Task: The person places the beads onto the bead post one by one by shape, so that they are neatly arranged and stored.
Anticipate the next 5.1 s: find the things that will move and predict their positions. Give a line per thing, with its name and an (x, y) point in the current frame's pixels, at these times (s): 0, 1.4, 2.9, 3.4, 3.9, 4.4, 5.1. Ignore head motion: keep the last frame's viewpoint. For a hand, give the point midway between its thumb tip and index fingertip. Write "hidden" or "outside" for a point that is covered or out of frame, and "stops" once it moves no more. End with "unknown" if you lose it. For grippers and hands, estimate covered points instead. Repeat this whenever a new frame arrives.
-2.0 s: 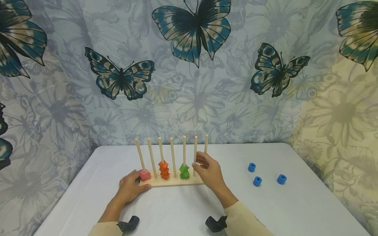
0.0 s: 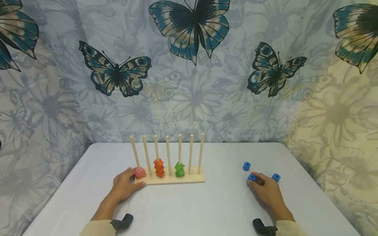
blue cylindrical bead: (252, 178) (216, 128) (204, 139) (203, 147) (202, 155) (202, 161) (200, 171)
right hand: (256, 177) (219, 128) (206, 139) (205, 147) (204, 155) (204, 161) (206, 167)

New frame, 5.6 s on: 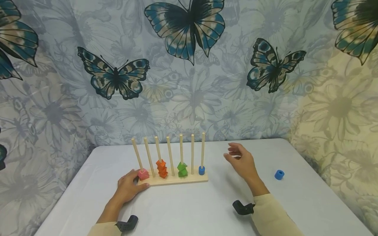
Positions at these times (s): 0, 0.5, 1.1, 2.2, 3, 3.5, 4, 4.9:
blue cylindrical bead: (249, 164) (249, 164) (249, 164) (245, 151) (226, 135) (211, 129) (205, 130) (203, 142)
right hand: (232, 150) (253, 146) (254, 156) (248, 150) (229, 135) (214, 130) (207, 129) (205, 142)

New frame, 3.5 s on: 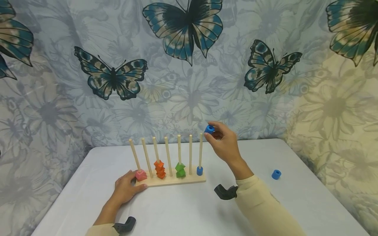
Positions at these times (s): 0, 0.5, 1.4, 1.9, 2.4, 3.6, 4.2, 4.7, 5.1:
blue cylindrical bead: (210, 130) (203, 130) (202, 142) (201, 152) (200, 159) (200, 165) stops
right hand: (212, 130) (205, 130) (204, 142) (203, 152) (203, 158) (217, 158) (253, 150) (278, 152) (285, 162)

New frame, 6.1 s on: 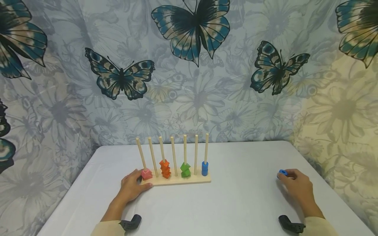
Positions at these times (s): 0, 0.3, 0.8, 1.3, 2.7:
blue cylindrical bead: (283, 173) (277, 162) (262, 146) (240, 135) (208, 134)
right hand: (287, 173) (282, 162) (266, 146) (244, 136) (211, 135)

